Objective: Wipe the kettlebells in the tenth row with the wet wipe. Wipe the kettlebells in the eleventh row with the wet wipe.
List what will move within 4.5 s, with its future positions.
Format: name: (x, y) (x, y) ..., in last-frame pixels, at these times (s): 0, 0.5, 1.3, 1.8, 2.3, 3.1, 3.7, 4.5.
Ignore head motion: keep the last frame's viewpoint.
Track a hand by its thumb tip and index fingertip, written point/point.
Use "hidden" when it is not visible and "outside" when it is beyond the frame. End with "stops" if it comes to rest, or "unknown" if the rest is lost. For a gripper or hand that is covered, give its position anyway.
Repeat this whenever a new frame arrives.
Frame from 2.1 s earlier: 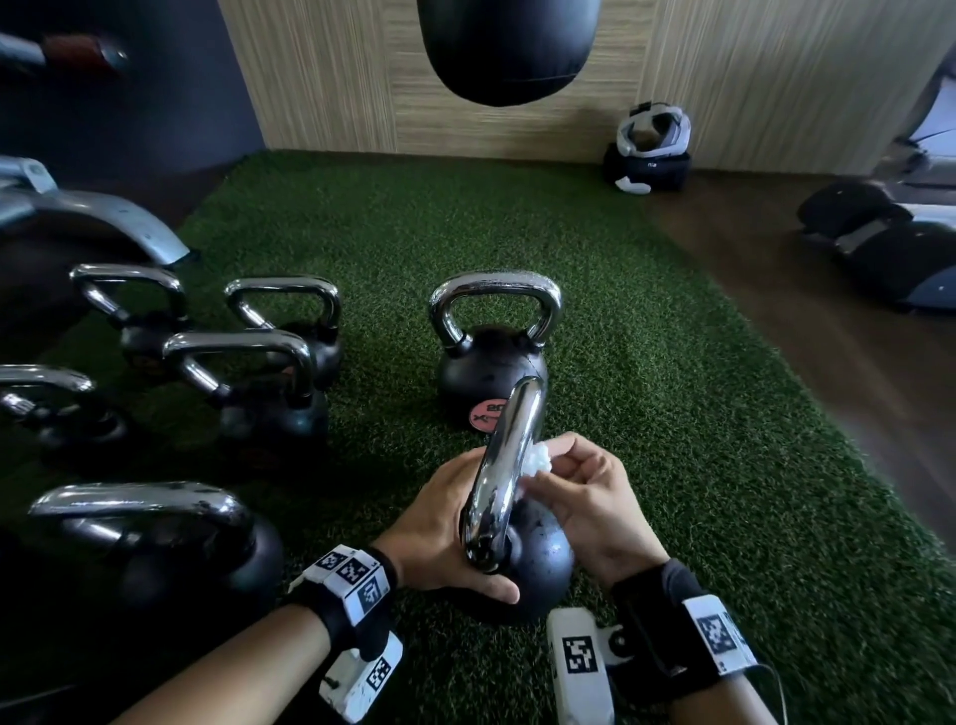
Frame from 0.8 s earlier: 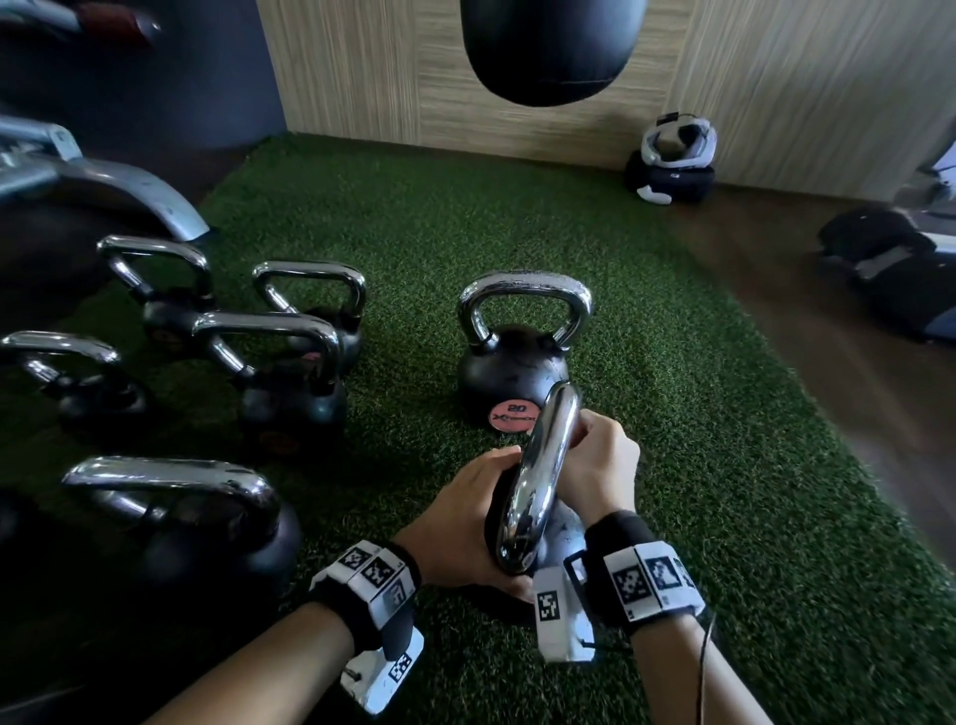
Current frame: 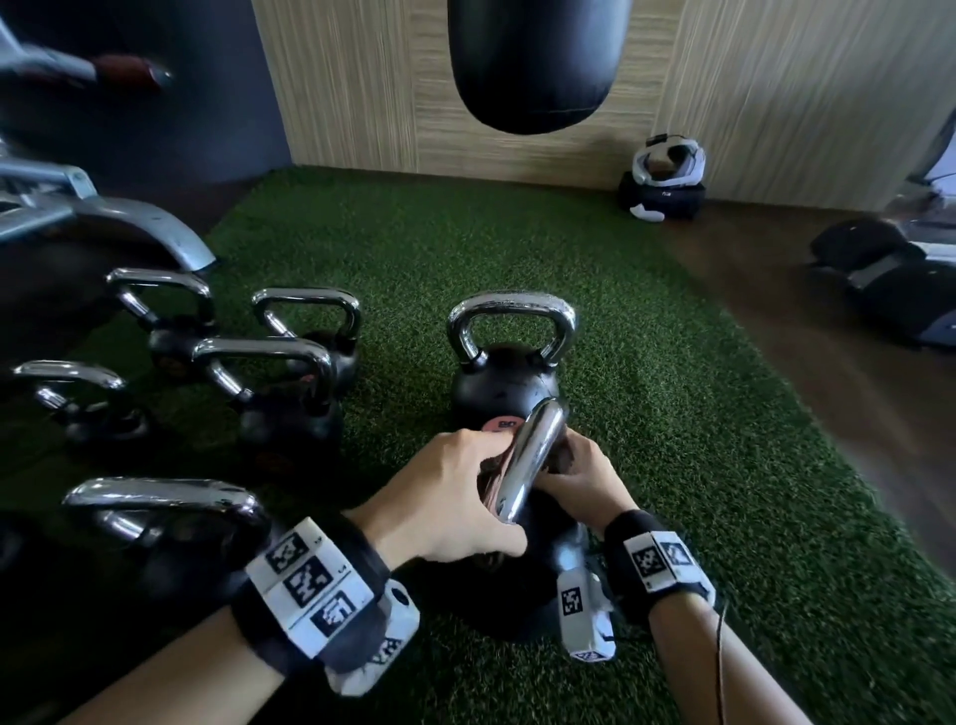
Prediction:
white wet wipe: hidden hidden (571, 324) (531, 267) (562, 295) (587, 343) (521, 328) (494, 269)
black kettlebell with chrome handle: (508, 368) (508, 368) (508, 368) (501, 356) (500, 350) (498, 332) (480, 282) (480, 282)
left hand: (522, 538)/(519, 467) (461, 496)/(550, 435) (458, 388)/(431, 357) (501, 362)/(489, 349) (501, 365)/(485, 362) (502, 365)/(491, 342) (477, 329)/(482, 330) (495, 275)/(493, 256)
right hand: (513, 477)/(522, 454) (556, 511)/(589, 478) (576, 336)/(560, 308) (521, 280)/(522, 258) (567, 304)/(553, 291) (576, 342)/(571, 339) (525, 333)/(526, 327) (563, 352)/(580, 336)

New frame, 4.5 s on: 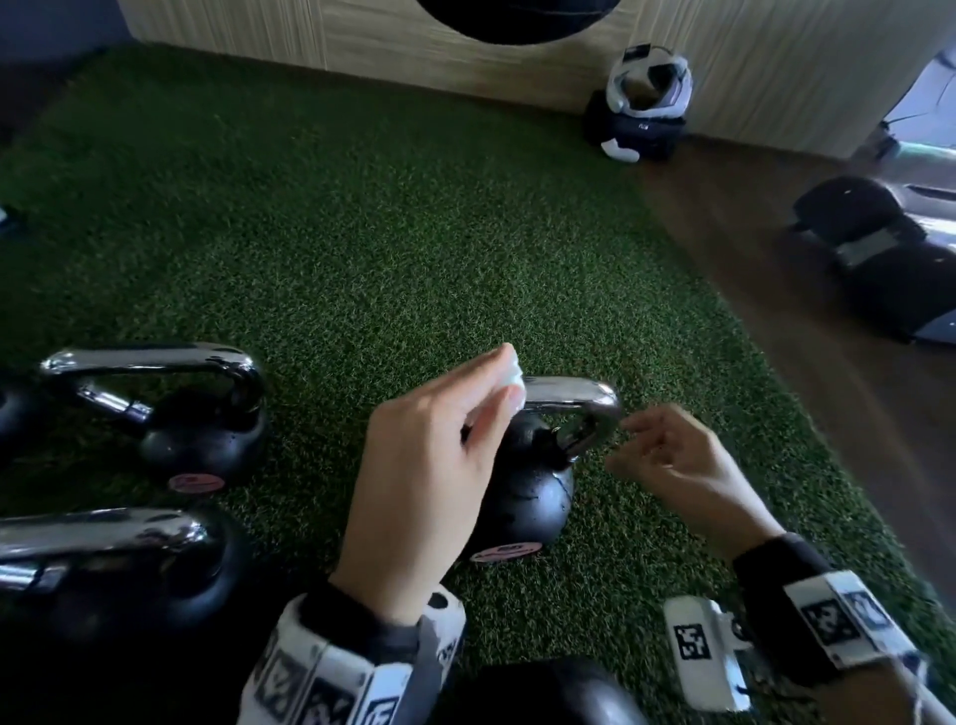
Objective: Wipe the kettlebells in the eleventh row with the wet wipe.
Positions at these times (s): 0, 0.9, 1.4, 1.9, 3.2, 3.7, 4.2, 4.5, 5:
white wet wipe: (515, 377) (452, 396) (425, 463) (420, 450) (505, 352) (507, 382) (488, 492) (480, 496) (466, 400)
black kettlebell with chrome handle: (526, 469) (521, 467) (506, 474) (506, 472) (505, 446) (502, 449) (502, 448) (502, 450) (487, 469)
left hand: (519, 392)/(509, 345) (437, 410)/(439, 377) (417, 459)/(421, 431) (446, 450)/(443, 451) (507, 347)/(511, 344) (506, 394)/(503, 376) (485, 506)/(485, 484) (486, 508)/(489, 482) (461, 415)/(448, 397)
right hand: (600, 462)/(620, 427) (544, 464)/(550, 440) (541, 466)/(549, 441) (551, 483)/(564, 445) (495, 445)/(506, 419) (494, 441)/(506, 405) (491, 448)/(502, 413) (498, 447)/(503, 412) (545, 372)/(538, 341)

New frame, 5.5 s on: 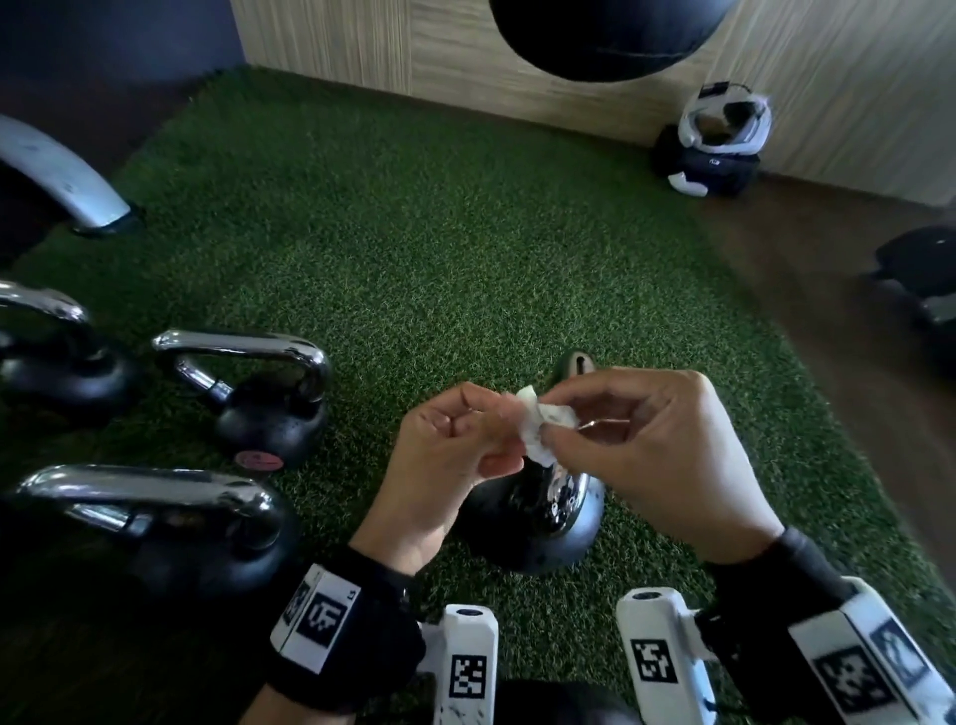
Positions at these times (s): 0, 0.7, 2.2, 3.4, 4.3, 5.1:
white wet wipe: (542, 425) (616, 428) (568, 441) hidden (585, 420) (596, 411)
black kettlebell with chrome handle: (538, 486) (549, 467) (556, 469) (556, 471) (545, 472) (547, 467)
left hand: (517, 410)/(517, 422) (568, 507)/(551, 437) (558, 506)/(541, 423) (558, 513)/(539, 420) (552, 509)/(522, 432) (553, 510)/(521, 428)
right hand: (544, 441)/(541, 406) (616, 430)/(624, 415) (572, 448)/(576, 437) (532, 479)/(524, 478) (572, 433)/(567, 420) (582, 399)/(596, 397)

